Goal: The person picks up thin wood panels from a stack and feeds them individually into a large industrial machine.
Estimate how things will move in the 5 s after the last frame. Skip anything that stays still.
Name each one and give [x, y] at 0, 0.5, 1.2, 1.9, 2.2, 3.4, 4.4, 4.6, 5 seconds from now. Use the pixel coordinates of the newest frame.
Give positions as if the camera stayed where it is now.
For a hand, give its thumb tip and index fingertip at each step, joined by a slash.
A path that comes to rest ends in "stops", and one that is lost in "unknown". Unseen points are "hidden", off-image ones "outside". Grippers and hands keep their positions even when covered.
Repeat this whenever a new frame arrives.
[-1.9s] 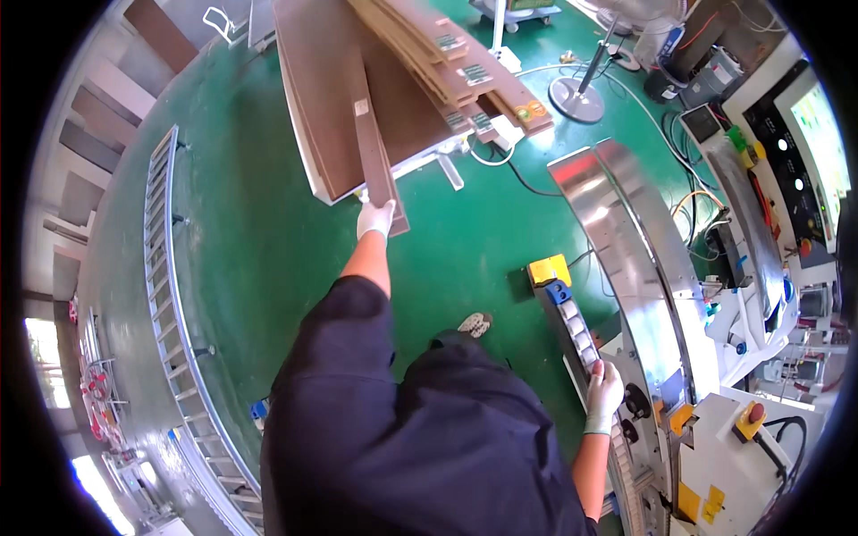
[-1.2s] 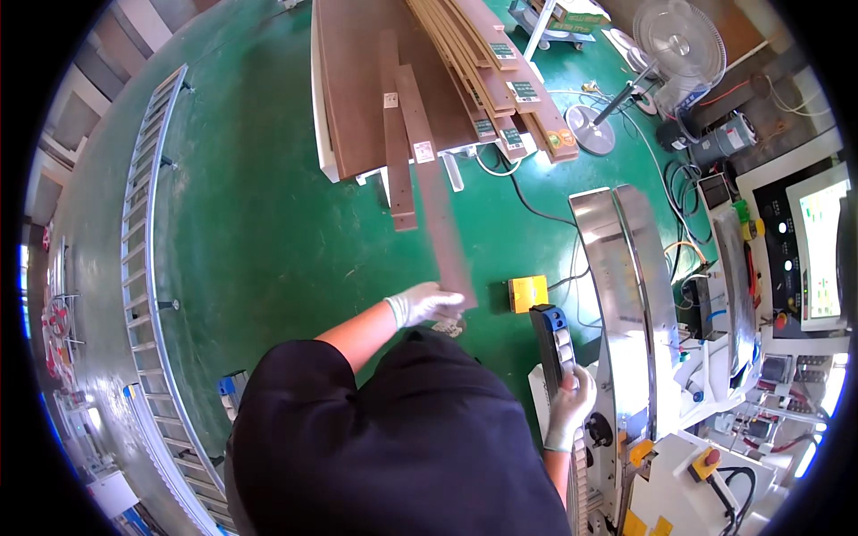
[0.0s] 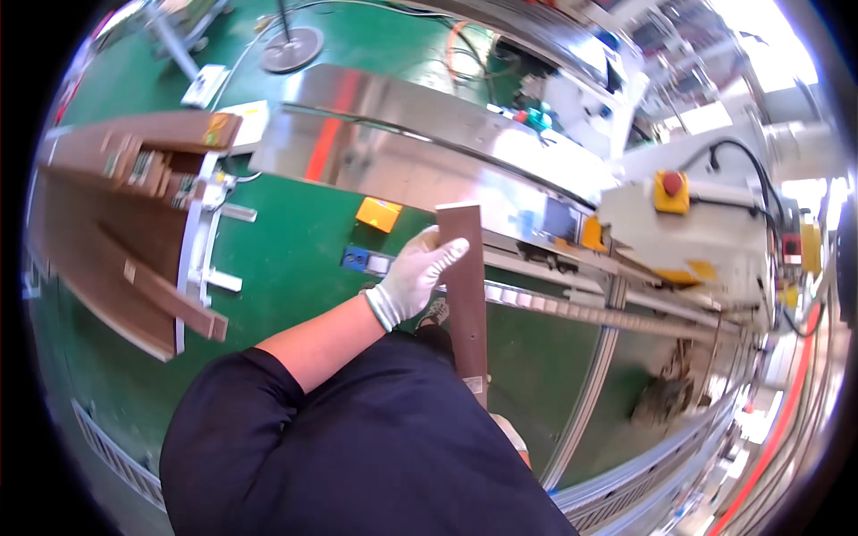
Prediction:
short narrow brown wood panel: [471, 351] [526, 334] [566, 326] [627, 341] [646, 341] [671, 372] hidden hidden hidden
short narrow brown wood panel: [152, 285] [152, 285] [152, 285] [152, 285] [152, 285] [152, 285] [150, 290] [156, 302] [197, 300]
left hand: [462, 243]/[472, 234] [513, 258]/[511, 262] [551, 267]/[551, 276] [613, 282]/[607, 291] [608, 299]/[602, 292] [337, 158]/[321, 128] [218, 312]/[192, 329] [236, 337]/[215, 344] [307, 302]/[323, 297]
right hand: [475, 422]/[476, 420] [491, 399]/[485, 403] [534, 392]/[523, 405] [591, 388]/[580, 394] [619, 356]/[630, 354] [537, 282]/[541, 287] [444, 249]/[451, 252] [447, 257]/[445, 258] [311, 304]/[305, 274]

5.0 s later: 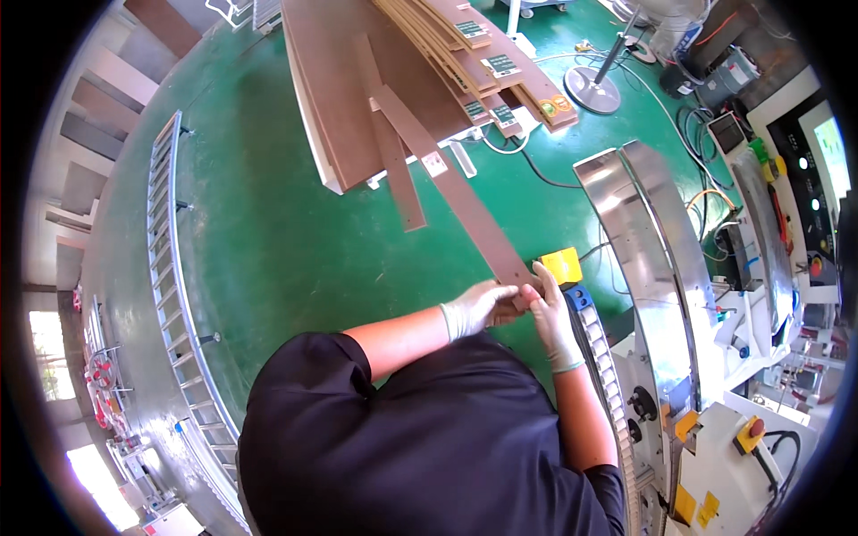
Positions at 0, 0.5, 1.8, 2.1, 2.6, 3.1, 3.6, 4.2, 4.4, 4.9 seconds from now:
short narrow brown wood panel: [456, 194] [545, 294] [629, 445] [635, 451] [639, 480] [634, 514] outside outside hidden hidden
short narrow brown wood panel: [387, 141] [387, 141] [387, 141] [387, 141] [387, 141] [387, 141] [387, 141] [387, 141] [387, 141] [416, 129]
left hand: [514, 284]/[522, 292] [483, 179]/[494, 181] [645, 396]/[634, 400] [646, 409]/[635, 413] [655, 438]/[644, 444] [656, 467]/[646, 467] [616, 451]/[617, 444] [463, 226]/[456, 212] [387, 224]/[371, 227] [472, 218]/[476, 216]
right hand: [524, 290]/[535, 267] [594, 443]/[596, 429] [545, 467]/[536, 460] [551, 476]/[539, 469] [559, 501]/[546, 494] [574, 521]/[566, 517] [613, 516]/[619, 525] [618, 411]/[615, 413] [623, 404]/[616, 410] [597, 353]/[607, 341]

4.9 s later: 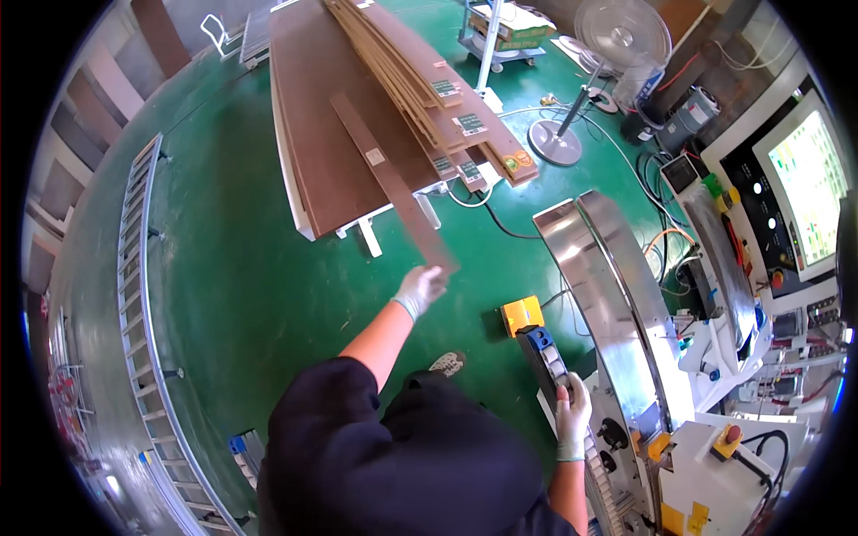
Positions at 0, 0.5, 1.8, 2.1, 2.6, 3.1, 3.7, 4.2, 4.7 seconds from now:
short narrow brown wood panel: [389, 181] [477, 279] [579, 496] [533, 488] [599, 479] [608, 494] [608, 532] outside outside
left hand: [437, 267]/[440, 266] [502, 332]/[513, 339] [646, 398]/[636, 424] [615, 391]/[608, 412] [616, 432]/[609, 432] [620, 448]/[613, 454] [631, 486]/[624, 491] [619, 506]/[613, 503] [567, 395]/[558, 385]
right hand: [561, 388]/[570, 377] [550, 401]/[549, 392] [461, 514]/[439, 518] [473, 510]/[451, 511] [510, 504]/[489, 507] [519, 521]/[496, 524] outside outside [583, 464]/[590, 459]

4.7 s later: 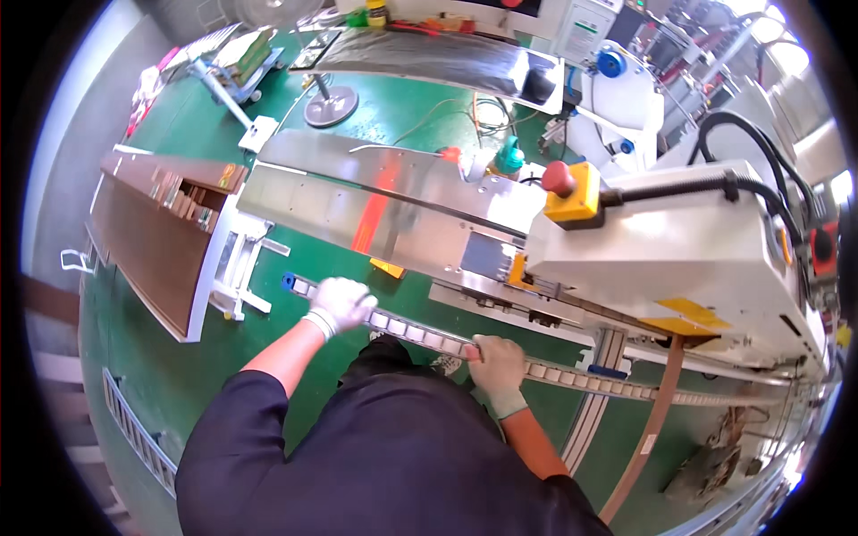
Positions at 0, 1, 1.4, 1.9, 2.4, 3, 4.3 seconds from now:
long narrow brown wood panel: hidden [125, 187] [125, 187] [120, 187] [122, 213] [155, 229] [355, 472]
left hand: [372, 302]/[361, 299] [253, 235]/[261, 234] [157, 200]/[156, 178] [161, 203]/[165, 196] [228, 259]/[230, 237] [168, 235]/[187, 223] [375, 461]/[379, 472]
right hand: [467, 349]/[478, 337] [348, 286]/[358, 285] [353, 282]/[368, 290] [362, 278]/[372, 279] [231, 239]/[239, 232] [409, 363]/[412, 362] outside

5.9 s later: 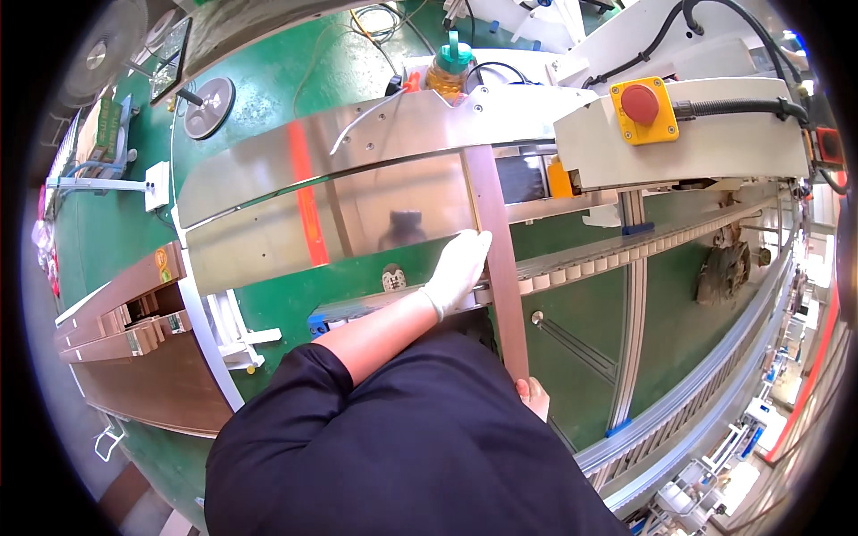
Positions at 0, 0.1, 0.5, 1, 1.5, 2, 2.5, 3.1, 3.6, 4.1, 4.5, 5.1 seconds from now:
long narrow brown wood panel: [516, 368] [521, 365] [547, 352] [592, 337] [641, 333] [685, 334] stops
long brown wood panel with drilled holes: hidden hidden hidden hidden hidden hidden [105, 395] [94, 393] [117, 451] [139, 427] [265, 393] [476, 438]
left hand: [485, 244]/[480, 246] [491, 239]/[488, 249] [523, 230]/[524, 248] [571, 216]/[573, 231] [624, 201]/[624, 215] [578, 270]/[574, 249] [365, 317]/[343, 301] [145, 332]/[149, 328] [301, 323]/[293, 300] [183, 361]/[183, 331] [245, 328]/[256, 315] [459, 382]/[465, 374]
right hand: [519, 379]/[520, 386] [522, 379]/[523, 388] [549, 370]/[544, 383] [588, 352]/[584, 366] [627, 325]/[622, 330] [627, 259]/[639, 246] [481, 271]/[483, 258] [396, 286]/[405, 281] [252, 338]/[215, 302] [483, 322]/[453, 286] [604, 380]/[607, 354] [545, 504]/[553, 495]

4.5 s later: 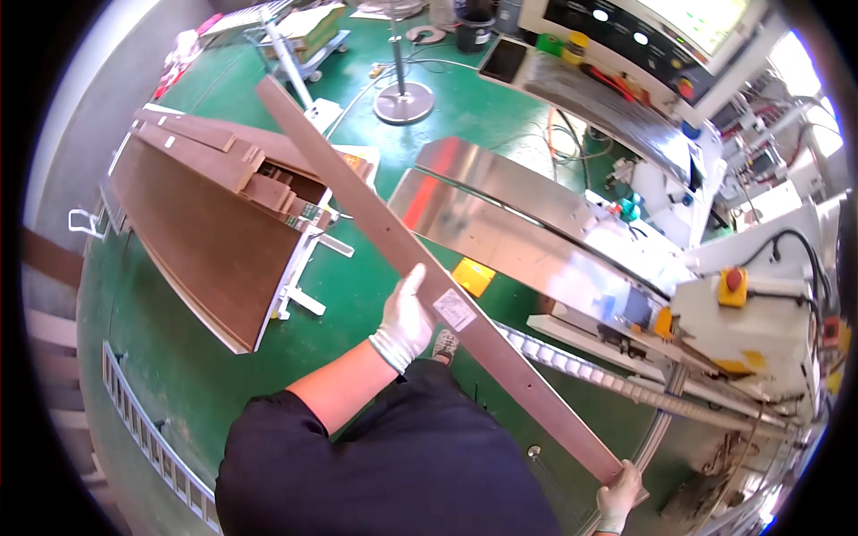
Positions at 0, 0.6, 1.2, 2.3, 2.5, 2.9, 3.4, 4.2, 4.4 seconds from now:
long brown wood panel with drilled holes: [453, 311] [517, 474] [506, 531] [601, 421] [614, 410] [625, 407] [642, 413] [684, 449] [685, 460]
left hand: [414, 267]/[429, 267] [520, 428]/[520, 428] [560, 424]/[558, 427] [603, 327]/[594, 340] [601, 326]/[593, 342] [608, 332]/[599, 346] [628, 339]/[621, 354] [683, 359]/[674, 373] [686, 369]/[672, 375]
right hand: [611, 487]/[624, 465] outside outside [552, 452]/[542, 464] [556, 455]/[544, 471] [568, 456]/[552, 470] [584, 462]/[568, 476] [636, 465]/[626, 472] [646, 464]/[644, 465]

